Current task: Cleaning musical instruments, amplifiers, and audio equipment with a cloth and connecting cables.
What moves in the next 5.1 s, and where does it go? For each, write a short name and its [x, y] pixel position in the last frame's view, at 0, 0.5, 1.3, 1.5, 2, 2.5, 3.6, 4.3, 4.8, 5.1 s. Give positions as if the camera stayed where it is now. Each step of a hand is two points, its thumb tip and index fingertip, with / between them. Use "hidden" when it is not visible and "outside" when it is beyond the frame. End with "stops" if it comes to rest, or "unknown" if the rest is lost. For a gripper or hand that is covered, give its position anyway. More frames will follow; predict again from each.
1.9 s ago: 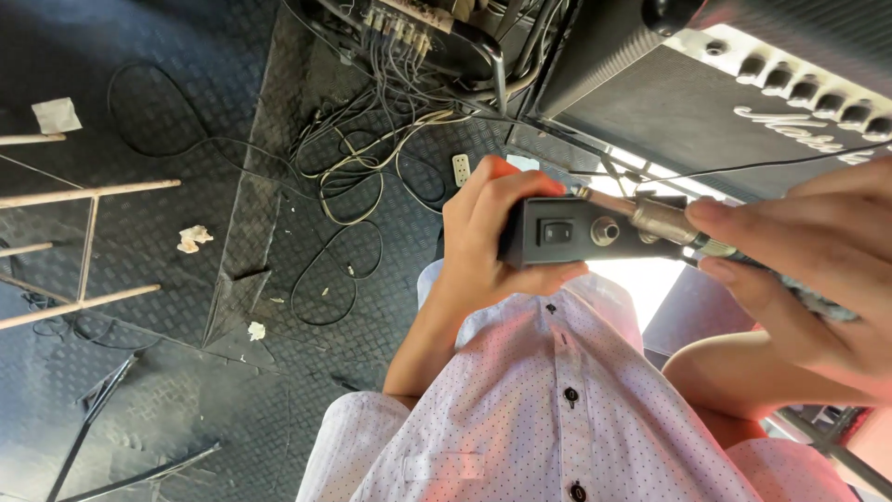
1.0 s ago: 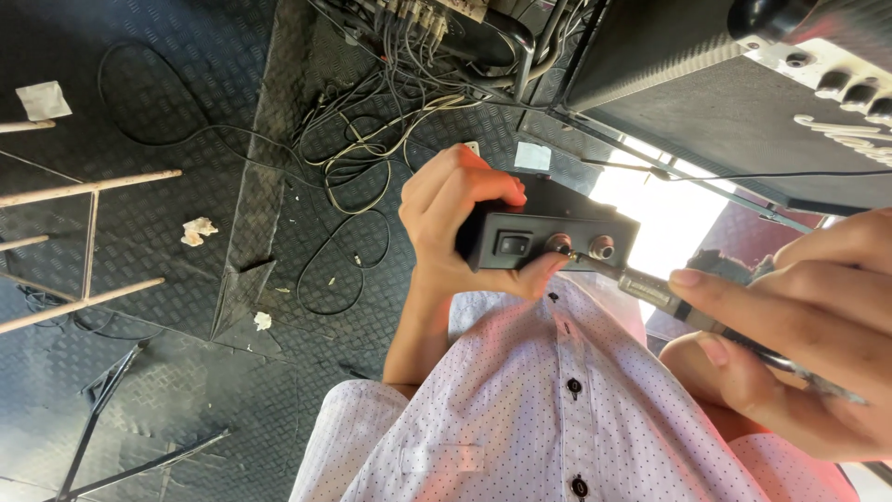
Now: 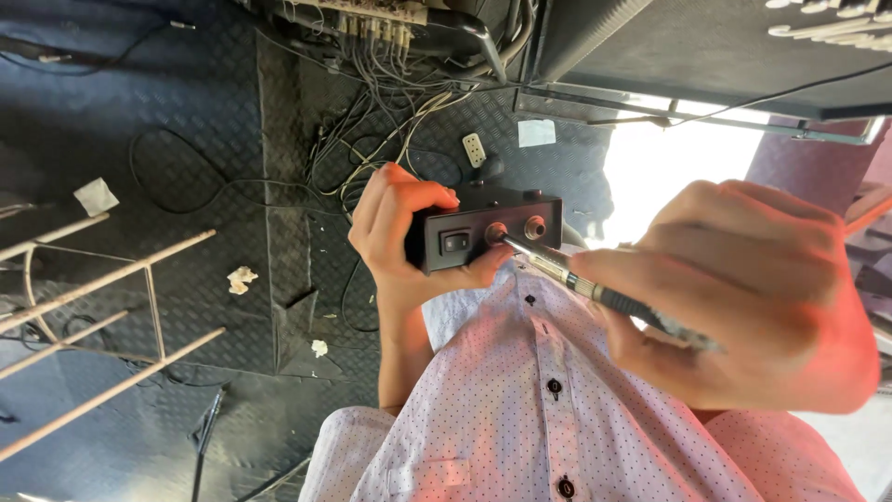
black DI box labelled Guitar 2: [485, 227] [511, 238] [538, 256] [538, 238] [546, 204] [549, 198] [532, 174] [553, 171] [591, 185] [608, 189]
short black patch cable with metal jack plugs: [634, 308] [594, 172] [792, 277] [784, 295] [784, 347] [703, 361] [735, 266] [688, 279] [656, 325] [615, 337]
grey-green cleaning cloth: [683, 332] [625, 253] [590, 203] [602, 184] [651, 218] [631, 187] [633, 149] [635, 129] [641, 234] [645, 295]
left hand: [507, 237]/[446, 200] [521, 239]/[471, 202] [557, 257]/[501, 216] [566, 244]/[511, 200] [591, 236]/[520, 186] [581, 226]/[529, 180] [580, 232]/[544, 176] [558, 235]/[576, 139] [570, 208]/[584, 185] [599, 220]/[592, 173]
right hand: [615, 295]/[591, 260] [619, 239]/[595, 200] [762, 262]/[703, 198] [727, 283]/[692, 213] [719, 346]/[705, 294] [610, 301]/[640, 239] [598, 239]/[598, 141] [583, 193]/[589, 147] [557, 258]/[594, 213] [596, 250]/[618, 231]

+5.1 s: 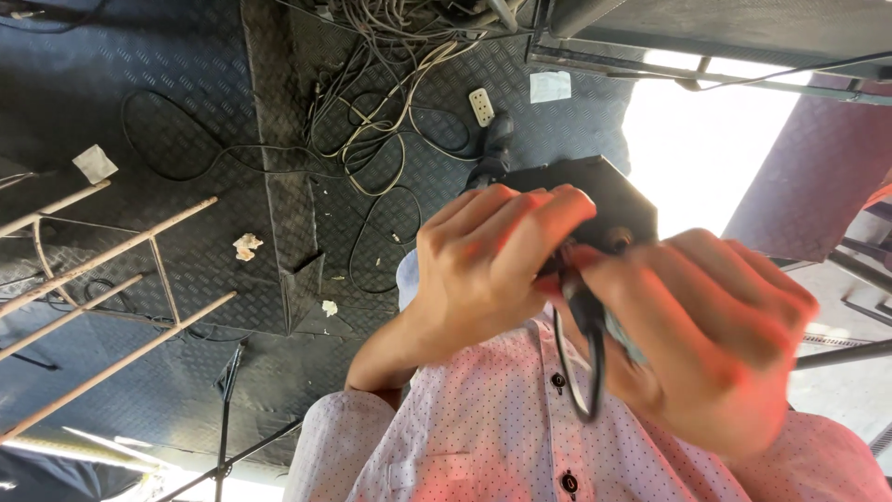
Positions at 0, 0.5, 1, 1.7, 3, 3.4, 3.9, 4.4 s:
black DI box labelled Guitar 2: [602, 206] [574, 213] [611, 198] outside outside outside outside outside
short black patch cable with metal jack plugs: [592, 390] [654, 311] [488, 305] [763, 112] outside outside outside outside
grey-green cleaning cloth: [630, 346] [630, 269] [699, 288] outside outside outside [705, 104] [827, 75]
left hand: [588, 247]/[578, 204] [556, 220]/[579, 166] [611, 238]/[595, 174] outside outside outside outside outside
right hand: [581, 285]/[606, 271] [553, 232]/[599, 222] [625, 234]/[718, 184] outside outside outside [687, 64]/[702, 3] outside

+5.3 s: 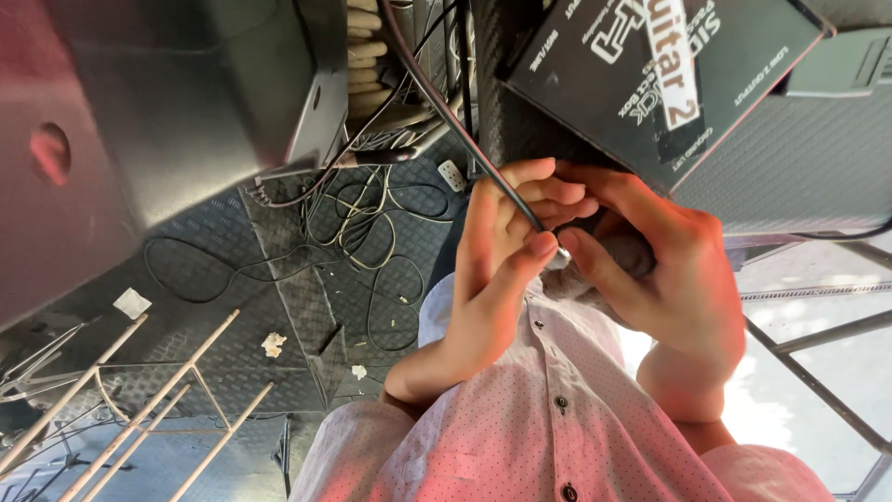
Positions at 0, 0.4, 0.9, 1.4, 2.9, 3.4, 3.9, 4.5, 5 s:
short black patch cable with metal jack plugs: [481, 160] [500, 250] [537, 382] [529, 400] hidden hidden [411, 101] [445, 57] [429, 168]
grey-green cleaning cloth: [602, 262] [601, 368] [566, 435] [577, 436] [540, 341] [673, 227] [703, 198] [494, 180] [466, 208]
left hand: [549, 238]/[542, 172] [549, 310]/[533, 258] [559, 433]/[545, 379] [555, 435]/[559, 409] [504, 331]/[503, 334] [646, 194]/[638, 170] [599, 136]/[603, 126] [447, 103]/[428, 66] [446, 224]/[454, 210]
right hand: [573, 233]/[578, 175] [582, 329]/[587, 271] [549, 419]/[554, 402] [576, 415]/[582, 384] [541, 290]/[568, 265] [660, 174]/[656, 172] [719, 125]/[709, 124] [466, 160]/[447, 43] [450, 123]/outside

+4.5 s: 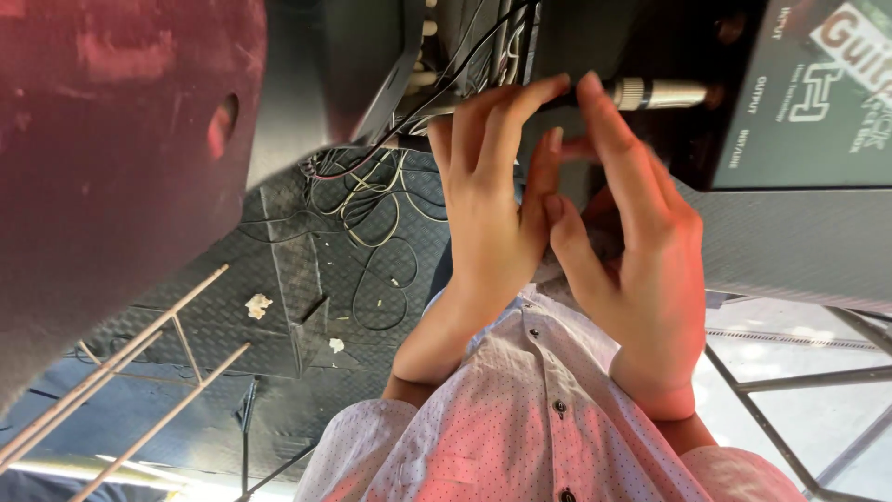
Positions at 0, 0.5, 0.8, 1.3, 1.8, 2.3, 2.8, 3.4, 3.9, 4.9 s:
short black patch cable with metal jack plugs: [571, 95] [526, 201] [534, 255] [521, 296] [555, 354] [490, 413] [520, 314] [504, 270] [512, 256] [513, 264]
grey-green cleaning cloth: [599, 230] [574, 257] [565, 348] [624, 418] [602, 397] [601, 429] [596, 365] [584, 340] [589, 341] [613, 332]
left hand: [551, 136]/[548, 98] [530, 259]/[539, 246] [565, 326]/[564, 232] [557, 354]/[579, 338] [596, 417]/[606, 386] [568, 403]/[574, 430] [567, 393]/[535, 395] [603, 318]/[611, 294] [612, 306]/[623, 283] [606, 306]/[604, 272]
right hand: [566, 200]/[592, 88] [576, 168]/[685, 44] [563, 315]/[550, 275] [646, 386]/[639, 341] [586, 376]/[586, 353] [621, 395]/[616, 376] [613, 329]/[622, 297] [596, 307]/[591, 296] [605, 300]/[595, 289] [640, 294]/[625, 286]

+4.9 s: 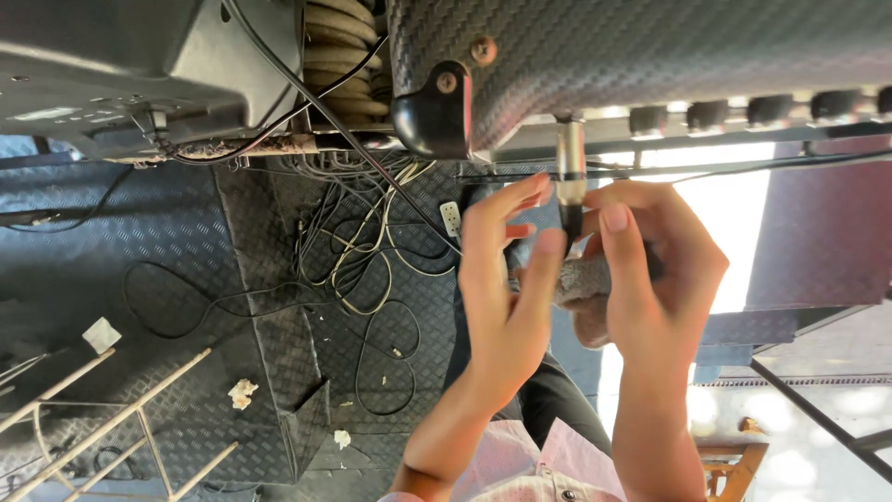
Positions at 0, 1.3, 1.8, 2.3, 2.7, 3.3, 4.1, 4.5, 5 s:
short black patch cable with metal jack plugs: [404, 195] [359, 157] stops
grey-green cleaning cloth: [583, 286] [640, 395] [651, 219] outside outside [608, 64] [601, 322] [729, 394] outside
left hand: [551, 232]/[537, 182] [598, 372]/[594, 339] [592, 231]/[575, 226] outside outside [470, 87]/[488, 79] [512, 316]/[507, 233] [695, 420]/[676, 385] outside
right hand: [604, 212]/[585, 212] [676, 449]/[803, 337] [598, 327]/[745, 130] [780, 21]/outside [819, 12]/outside [627, 165]/[600, 64] [611, 353]/[573, 291] [751, 397]/[724, 368] outside

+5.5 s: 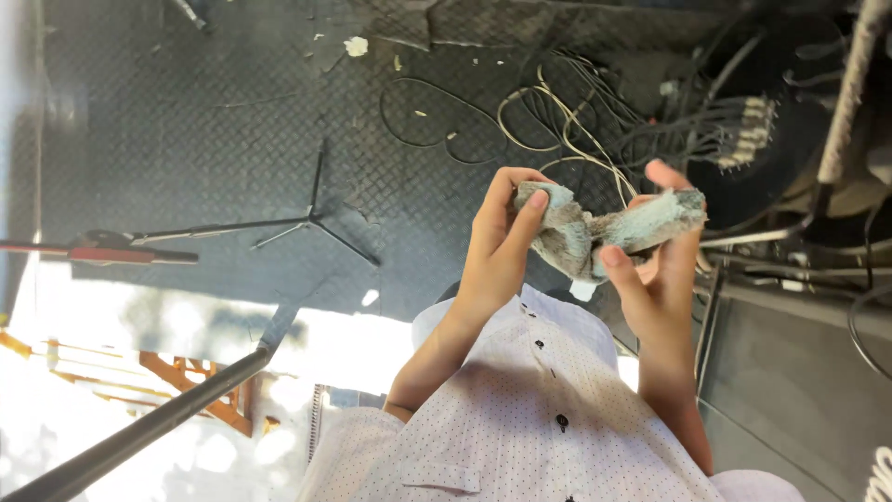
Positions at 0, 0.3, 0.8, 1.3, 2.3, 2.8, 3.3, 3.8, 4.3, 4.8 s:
grey-green cleaning cloth: [606, 234] [502, 175] [338, 23] outside outside outside outside outside outside outside
left hand: [541, 197]/[549, 187] [434, 155]/[435, 138] [300, 67]/[291, 63] outside outside outside outside outside outside outside
right hand: [604, 252]/[671, 177] [521, 169]/[532, 149] outside outside outside outside outside outside outside outside

